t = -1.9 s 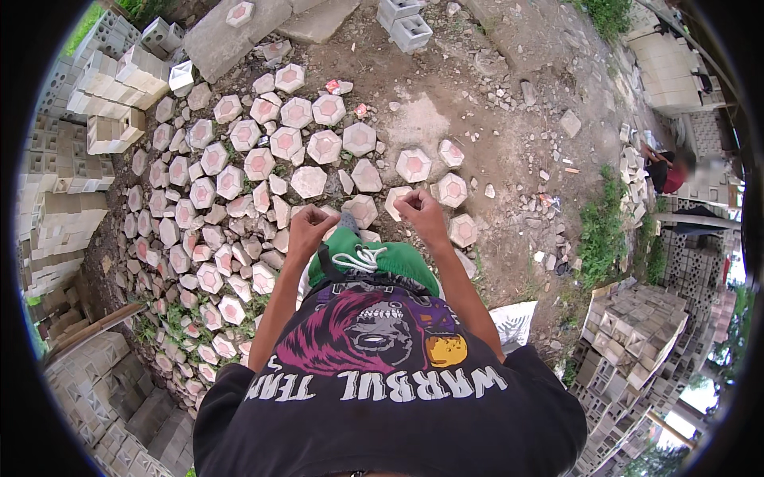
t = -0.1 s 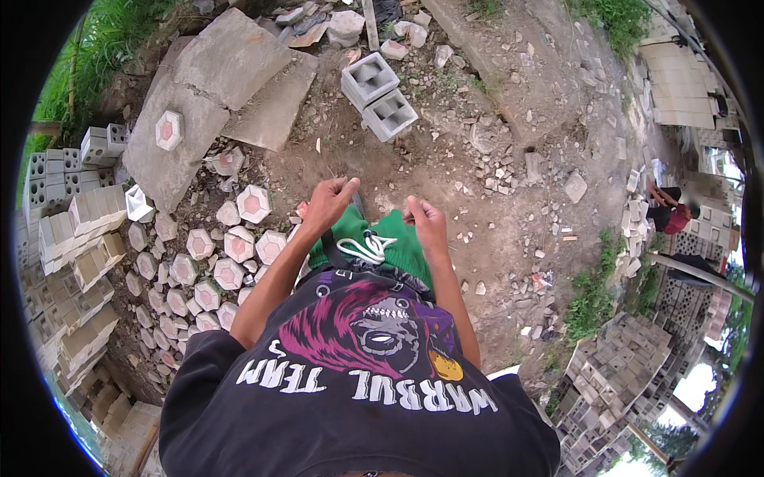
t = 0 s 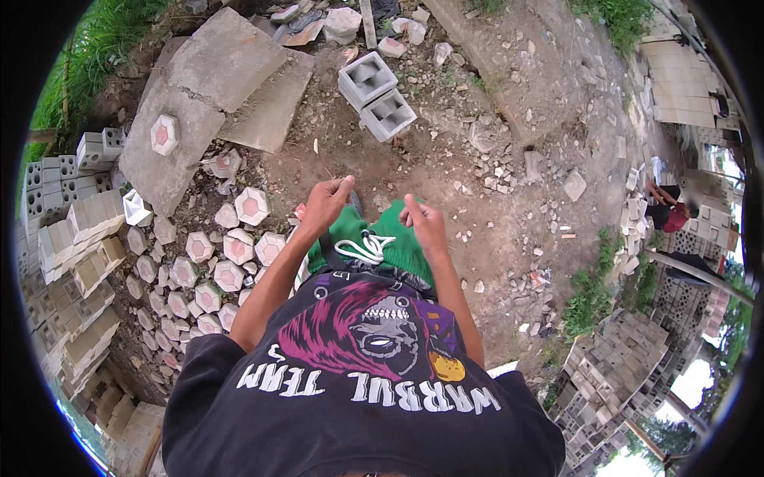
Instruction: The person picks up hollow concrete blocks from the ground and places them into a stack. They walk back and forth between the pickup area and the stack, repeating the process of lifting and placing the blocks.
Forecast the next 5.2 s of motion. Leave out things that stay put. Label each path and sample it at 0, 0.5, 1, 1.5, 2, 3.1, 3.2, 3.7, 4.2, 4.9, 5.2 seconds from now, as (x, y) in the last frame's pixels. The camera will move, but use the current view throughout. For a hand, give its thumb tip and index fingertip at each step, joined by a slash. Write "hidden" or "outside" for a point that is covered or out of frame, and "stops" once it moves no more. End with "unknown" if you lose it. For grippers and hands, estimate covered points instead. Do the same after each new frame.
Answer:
gray square hollow concrete block: (366, 79) (366, 79) (366, 79) (370, 75) (369, 76) (371, 82) (375, 78) (413, 95) (398, 114) (342, 214) (300, 249)
left hand: (351, 179)/(343, 203) (337, 150)/(344, 151) (388, 107)/(380, 111) (369, 96)/(356, 108) (369, 94)/(358, 102) (348, 101)/(352, 100) (350, 99)/(356, 97) (389, 130)/(397, 125) (362, 154)/(368, 139) (339, 286)/(325, 250) (295, 312)/(285, 285)
right hand: (410, 199)/(406, 218) (417, 115)/(413, 123) (421, 67)/(425, 78) (377, 64)/(379, 48) (379, 63)/(378, 54) (382, 60)/(377, 65) (387, 59)/(383, 63) (422, 63)/(416, 74) (363, 75)/(369, 90) (275, 211)/(292, 222) (242, 246)/(258, 254)

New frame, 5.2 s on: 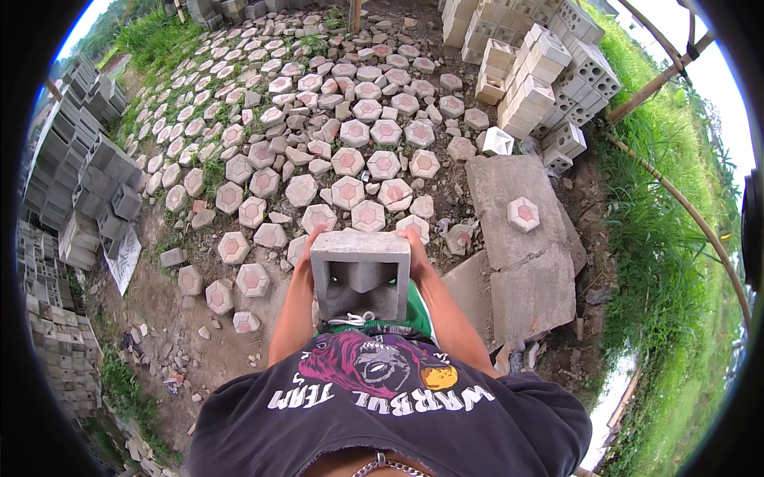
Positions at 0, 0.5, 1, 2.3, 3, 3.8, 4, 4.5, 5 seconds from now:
gray square hollow concrete block: (361, 275) (378, 194) (377, 132) (325, 26) (302, 7) (266, 1) outside outside outside
left hand: (321, 225)/(346, 236) (334, 153)/(356, 163) (343, 98)/(358, 109) (292, 17)/(305, 23) (275, 4)/(284, 9) (242, 0)/(251, 3) outside outside outside
right hand: (400, 233)/(384, 238) (417, 141)/(395, 153) (410, 98)/(392, 107) (335, 9)/(329, 20) outside/(308, 2) outside outside outside outside

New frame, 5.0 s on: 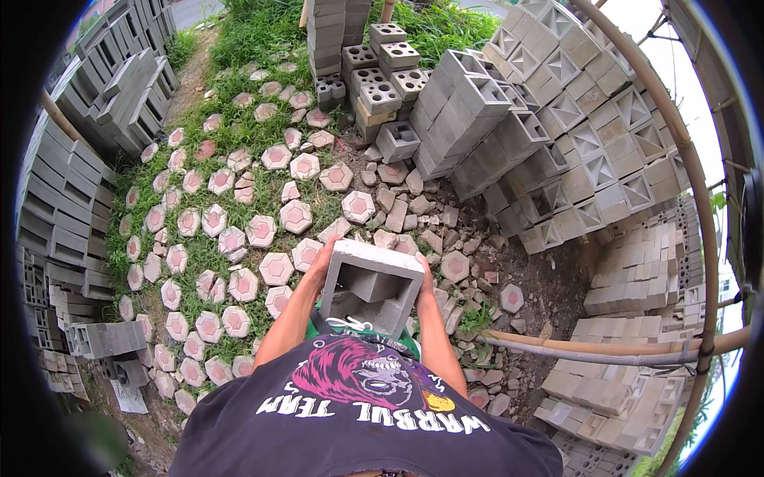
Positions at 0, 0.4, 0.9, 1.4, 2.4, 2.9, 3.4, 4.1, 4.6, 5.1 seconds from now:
gray square hollow concrete block: (371, 287) (353, 219) (358, 116) (382, 91) (368, 85) (379, 139) (397, 133) (397, 134) (402, 130) (404, 130)
left hand: (340, 234)/(352, 248) (320, 181)/(335, 194) (315, 100)/(338, 109) (356, 74)/(364, 85) (347, 73)/(356, 85) (358, 126)/(365, 135) (371, 127)/(380, 135) (373, 132)/(381, 140) (379, 127)/(387, 132) (380, 137)/(382, 146)
right hand: (420, 253)/(402, 256) (397, 188)/(380, 198) (390, 95)/(376, 110) (417, 95)/(399, 102) (387, 121)/(379, 118) (400, 169)/(394, 167) (424, 150)/(416, 153) (411, 144)/(415, 156) (415, 141)/(419, 152) (401, 141)/(399, 156)

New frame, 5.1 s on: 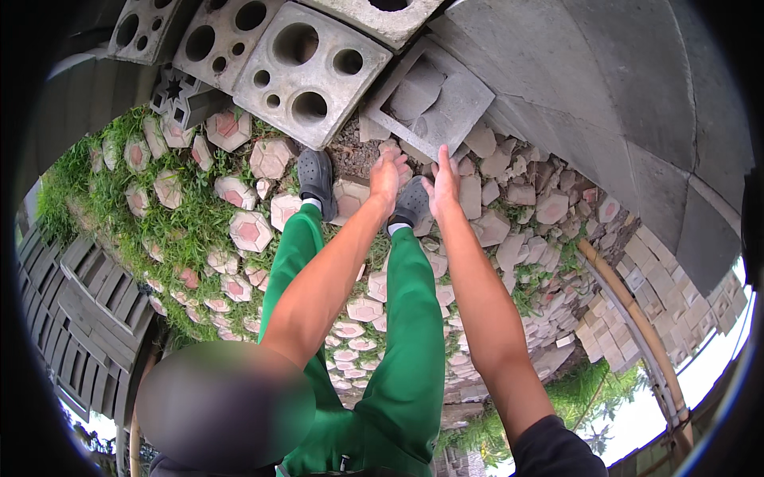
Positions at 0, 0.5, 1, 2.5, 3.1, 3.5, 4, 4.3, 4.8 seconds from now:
left hand: (385, 149)/(396, 151) (368, 315)/(358, 312) (398, 404)/(396, 401) (486, 438)/(486, 435) (500, 434)/(502, 431) (491, 432)/(495, 429) (492, 438)/(492, 435) (487, 437)/(486, 434) (474, 443)/(474, 441)
right hand: (444, 146)/(444, 154) (402, 321)/(394, 300) (404, 408)/(399, 396) (475, 444)/(473, 440) (492, 433)/(489, 430) (486, 432)/(482, 430) (483, 438)/(481, 435) (478, 437)/(478, 433) (468, 441)/(466, 439)

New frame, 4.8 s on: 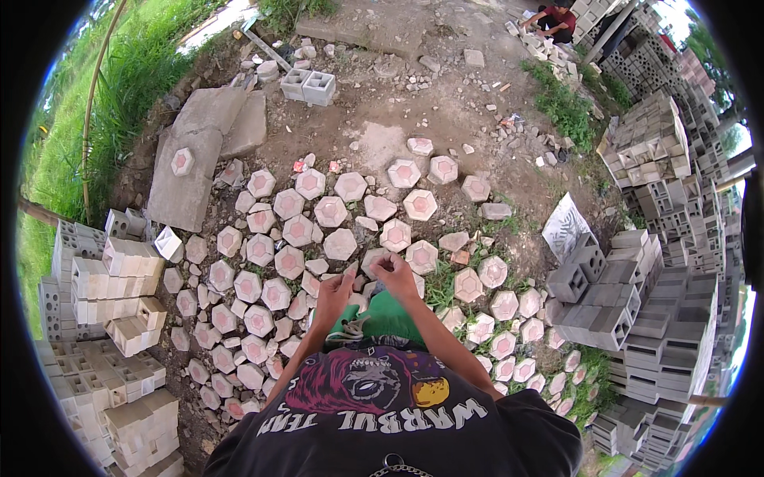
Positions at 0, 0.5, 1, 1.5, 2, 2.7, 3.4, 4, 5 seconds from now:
left hand: (351, 274)/(353, 291) (365, 223)/(366, 237) (328, 122)/(326, 139) (325, 99)/(325, 99) (346, 54)/(340, 57) (329, 21)/(326, 24) (305, 60)/(309, 64) (321, 106)/(329, 108) (325, 107)/(331, 105)
right hand: (372, 266)/(377, 266) (382, 226)/(391, 242) (349, 141)/(350, 148) (338, 98)/(343, 103) (353, 52)/(356, 59) (348, 25)/(348, 29) (331, 46)/(333, 47) (318, 80)/(319, 84) (324, 82)/(329, 87)

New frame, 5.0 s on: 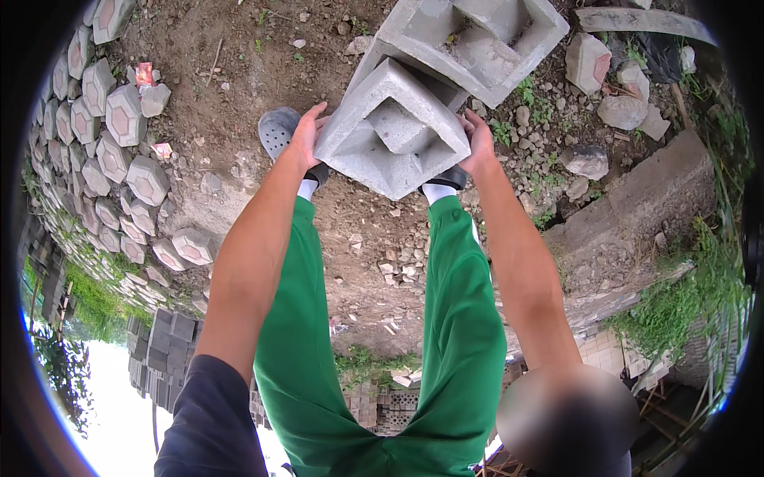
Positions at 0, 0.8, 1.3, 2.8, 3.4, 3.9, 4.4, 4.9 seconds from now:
gray square hollow concrete block: (393, 129) (398, 327) outside hidden hidden hidden hidden hidden
left hand: (330, 108)/(348, 117) (287, 251)/(312, 259) (249, 459)/(302, 424) (89, 420)/(74, 396) unknown
right hand: (466, 111)/(446, 114) (529, 220)/(499, 233) outside/(465, 472) unknown

